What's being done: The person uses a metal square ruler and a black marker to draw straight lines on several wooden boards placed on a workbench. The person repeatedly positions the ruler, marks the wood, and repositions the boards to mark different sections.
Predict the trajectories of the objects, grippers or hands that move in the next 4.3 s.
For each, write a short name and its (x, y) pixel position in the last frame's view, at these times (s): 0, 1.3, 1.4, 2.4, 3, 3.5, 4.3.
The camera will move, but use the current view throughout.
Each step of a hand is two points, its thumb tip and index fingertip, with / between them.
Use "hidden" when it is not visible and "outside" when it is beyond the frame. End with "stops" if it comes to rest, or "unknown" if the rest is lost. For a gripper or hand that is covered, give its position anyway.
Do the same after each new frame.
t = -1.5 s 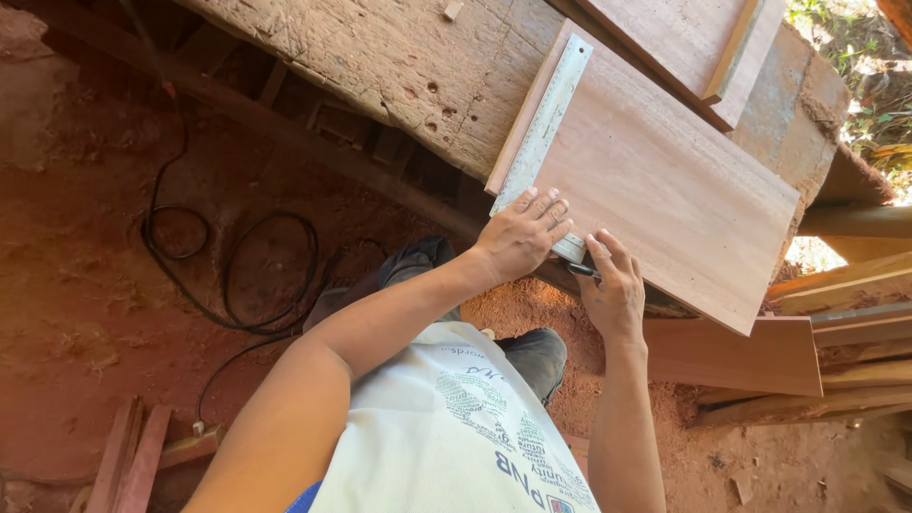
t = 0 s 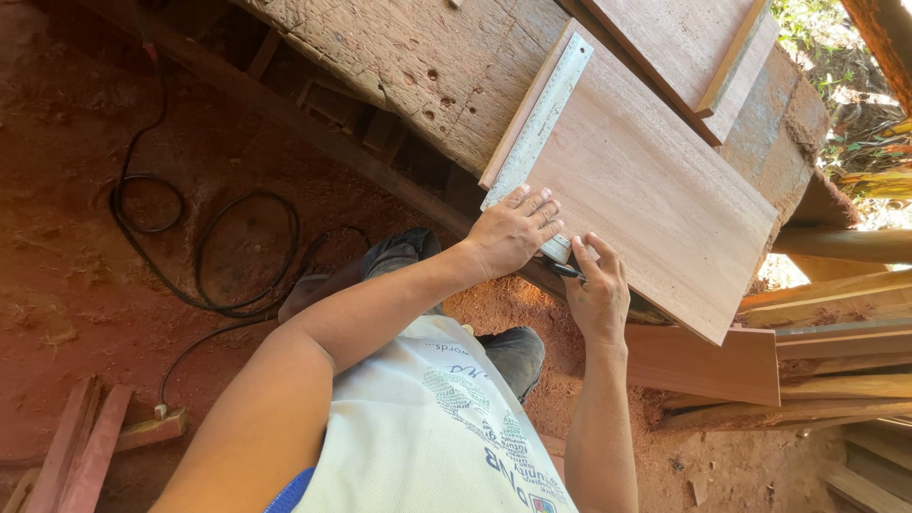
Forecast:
black marker pen: (567, 271) (569, 276) (569, 276) (673, 253) (591, 178) (611, 172) (566, 144)
right hand: (567, 277)/(574, 239) (561, 273)/(571, 245) (561, 273)/(572, 245) (643, 223)/(636, 211) (562, 173)/(561, 159) (583, 165)/(583, 152) (540, 157)/(542, 149)

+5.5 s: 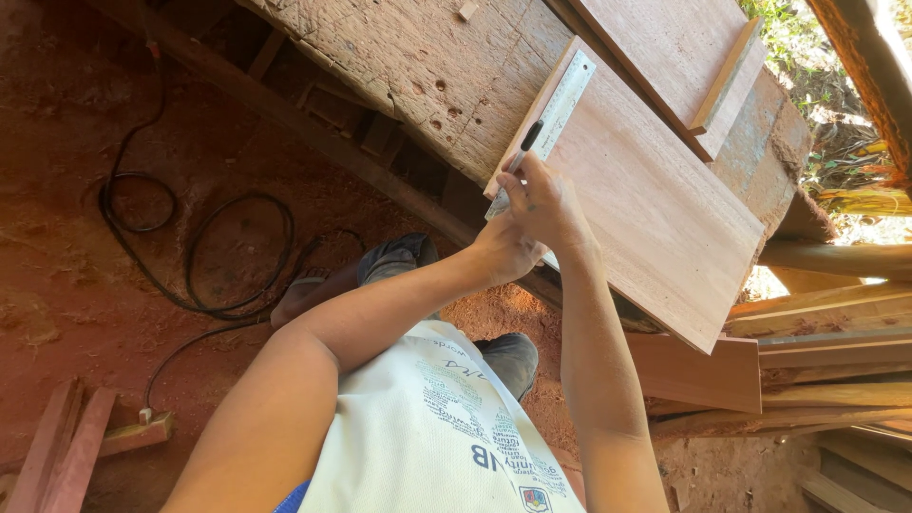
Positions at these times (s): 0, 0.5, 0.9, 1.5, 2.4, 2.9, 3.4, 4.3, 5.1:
metal square ruler: (549, 128) (547, 134) (529, 150) (533, 154) (624, 415) (609, 402) (595, 376) (583, 387) (590, 345)
black marker pen: (519, 154) (522, 154) (668, 242) (591, 354) (616, 424) (615, 413) (589, 388) (578, 396) (575, 351)
wooden board with two cleats: (628, 195) (628, 195) (628, 195) (628, 195) (628, 195) (628, 195) (628, 185) (614, 209) (588, 223)
left hand: (544, 244)/(544, 240) (544, 246)/(542, 241) (542, 246)/(557, 227) (542, 263)/(560, 234) (539, 374)/(559, 347) (515, 245)/(510, 240) (496, 189)/(492, 195) (496, 167)/(490, 179) (471, 238)/(465, 243)
right hand: (504, 175)/(513, 170) (504, 176)/(512, 173) (621, 240)/(620, 232) (564, 359)/(578, 337) (593, 401)/(602, 381) (612, 380)/(607, 369) (584, 357)/(581, 346) (572, 364)/(565, 354) (574, 323)/(562, 305)

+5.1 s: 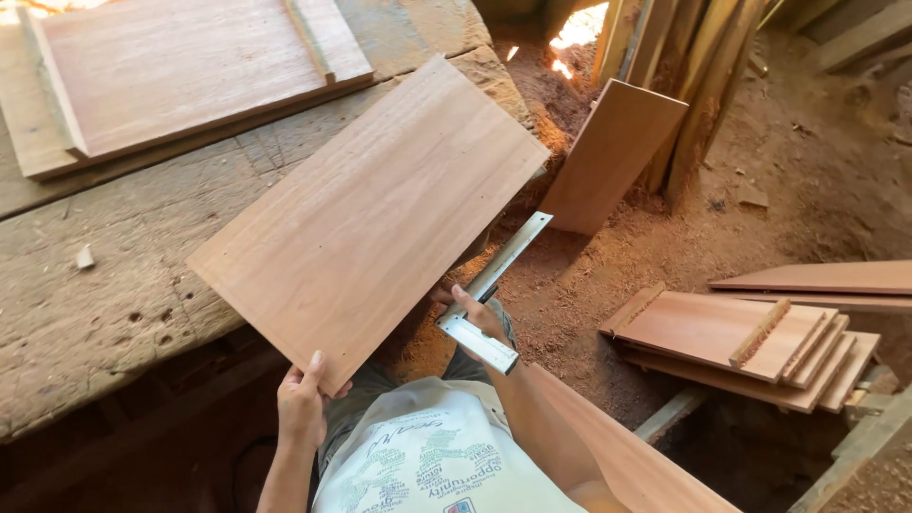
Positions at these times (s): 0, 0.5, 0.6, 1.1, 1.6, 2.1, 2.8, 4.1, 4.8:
metal square ruler: (489, 278) (497, 292) (504, 298) (528, 322) (551, 342) (651, 287) (666, 295) (506, 271) (451, 267)
black marker pen: (486, 295) (492, 310) (501, 316) (527, 337) (544, 361) (619, 307) (626, 319) (505, 309) (508, 329)
wooden board with two cleats: (373, 224) (369, 222) (369, 222) (371, 229) (304, 142) (355, 265) (377, 300) (280, 259) (286, 264)
left hand: (318, 355)/(328, 354) (256, 353)/(244, 343) (248, 352)/(233, 343) (265, 298)/(271, 295) (178, 185)/(179, 184) (213, 299)/(177, 289) (201, 351)/(198, 340) (352, 353)/(332, 311) (437, 371)/(443, 335)
right hand: (458, 285)/(440, 283) (466, 302)/(455, 298) (474, 307)/(461, 304) (502, 329)/(488, 326) (519, 345)/(508, 339) (603, 276)/(596, 259) (612, 286)/(594, 276) (485, 308)/(493, 305) (477, 335)/(470, 331)

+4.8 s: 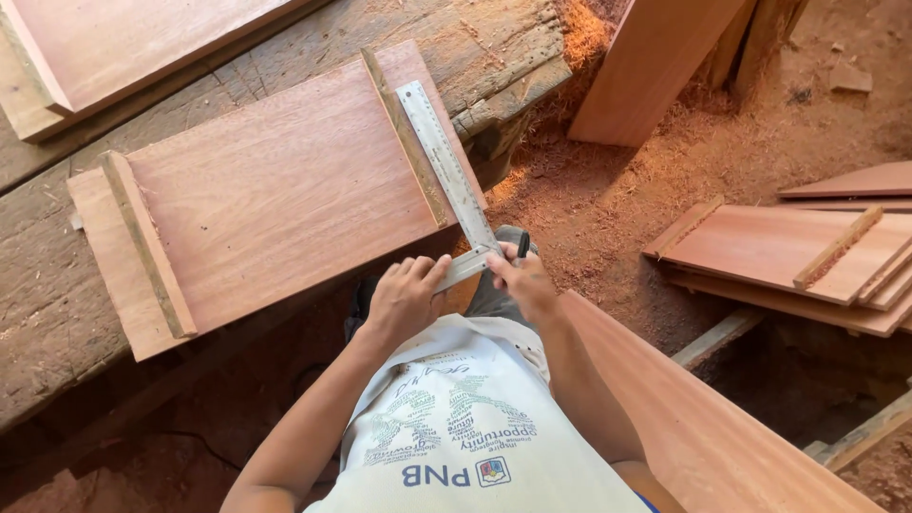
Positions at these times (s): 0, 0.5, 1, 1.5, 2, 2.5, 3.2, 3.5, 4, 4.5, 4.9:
metal square ruler: (453, 185) (439, 152) (446, 154) (449, 151) (447, 145) (452, 145) (452, 154) (452, 156) (452, 154) stops
black marker pen: (523, 248) (508, 233) (509, 241) (513, 241) (513, 240) (520, 239) (467, 79) (460, 77) (458, 74) (486, 123) (545, 245)
left hand: (445, 296)/(448, 258) (441, 263)/(457, 180) (448, 265)/(463, 183) (452, 265)/(466, 181) (449, 262)/(467, 179) (447, 262)/(466, 182) (448, 267)/(467, 187) (448, 270)/(469, 188) (449, 269)/(469, 187) (451, 268)/(471, 185) (452, 259)/(469, 181)
right hand: (488, 257)/(483, 253) (477, 231)/(472, 225) (482, 236)/(475, 223) (485, 235)/(477, 223) (485, 235)/(477, 223) (503, 230)/(489, 227) (458, 73)/(456, 66) (447, 69)/(442, 68) (444, 68)/(440, 69) (476, 126)/(476, 138) (523, 248)/(518, 250)

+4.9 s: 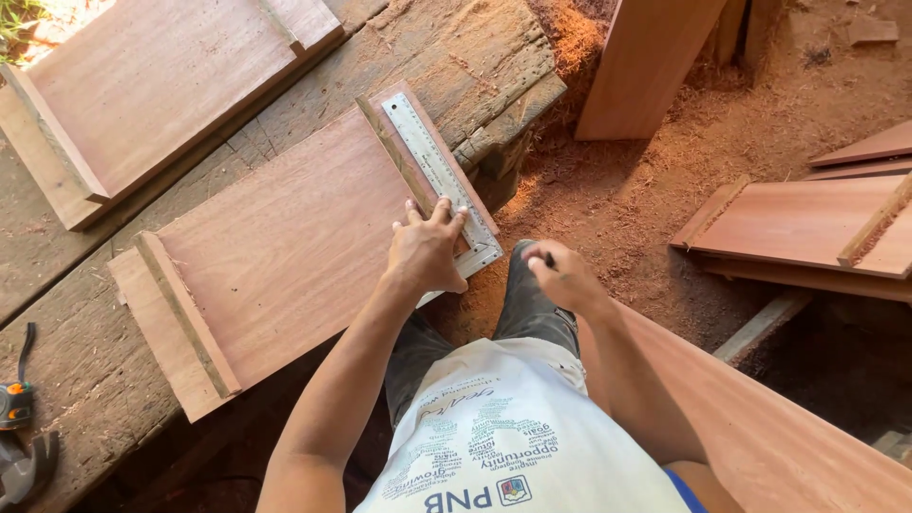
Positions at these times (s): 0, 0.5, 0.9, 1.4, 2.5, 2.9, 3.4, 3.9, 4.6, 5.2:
metal square ruler: (443, 178) (496, 184) (472, 191) (431, 136) (425, 145) (427, 138) (426, 139) (430, 140) (432, 148) (431, 150)
black marker pen: (547, 259) (544, 254) (582, 250) (473, 222) (485, 242) (484, 244) (489, 245) (494, 248) (584, 225) (474, 114)
left hand: (455, 286)/(463, 207) (466, 281)/(471, 222) (391, 230)/(398, 220) (364, 94)/(351, 84) (363, 107)/(352, 90) stops
right hand: (525, 266)/(522, 267) (516, 245)/(513, 255) (543, 252)/(571, 209) (461, 221)/(483, 188) (476, 229)/(480, 212) (476, 227)/(478, 213) (479, 225)/(481, 214) (480, 226)/(483, 215) (584, 199)/(565, 197) (458, 109)/(458, 103)

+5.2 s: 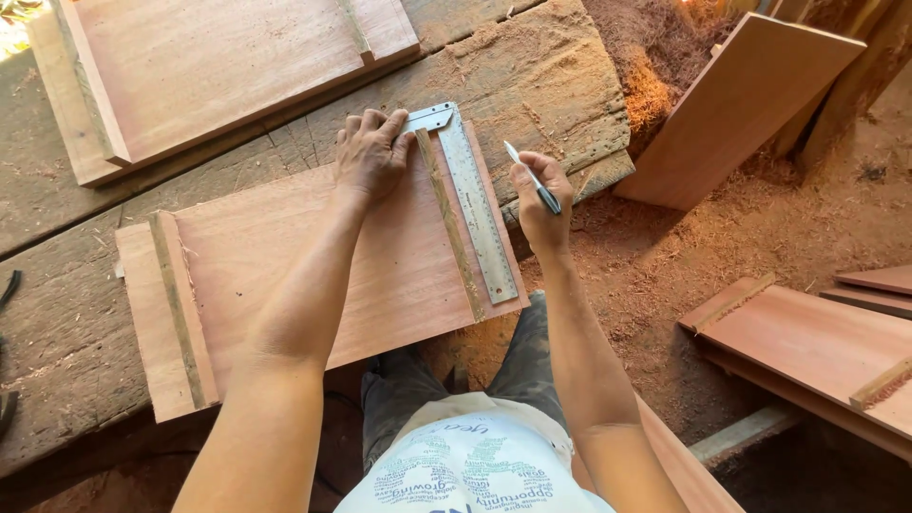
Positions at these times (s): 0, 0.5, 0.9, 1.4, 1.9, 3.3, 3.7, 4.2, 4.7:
metal square ruler: (475, 197) (470, 186) (469, 188) (468, 188) (474, 187) (475, 184) (483, 126) (585, 279) (651, 269)
black marker pen: (533, 178) (589, 228) (554, 284) (570, 268) (547, 162) (544, 185) (637, 368) (566, 361) (662, 279)
left hand: (412, 135)/(405, 113) (407, 129)/(399, 107) (407, 130)/(400, 108) (407, 131)/(399, 108) (411, 130)/(406, 108) (411, 123)/(406, 102) (406, 78)/(398, 57) (523, 347)/(515, 340) (438, 332)/(443, 322)
right hand: (517, 169)/(519, 162) (579, 219)/(581, 208) (529, 280)/(534, 261) (549, 264)/(553, 245) (541, 155)/(537, 142) (541, 177)/(528, 177) (650, 362)/(630, 357) (539, 362)/(537, 298) (615, 269)/(629, 269)

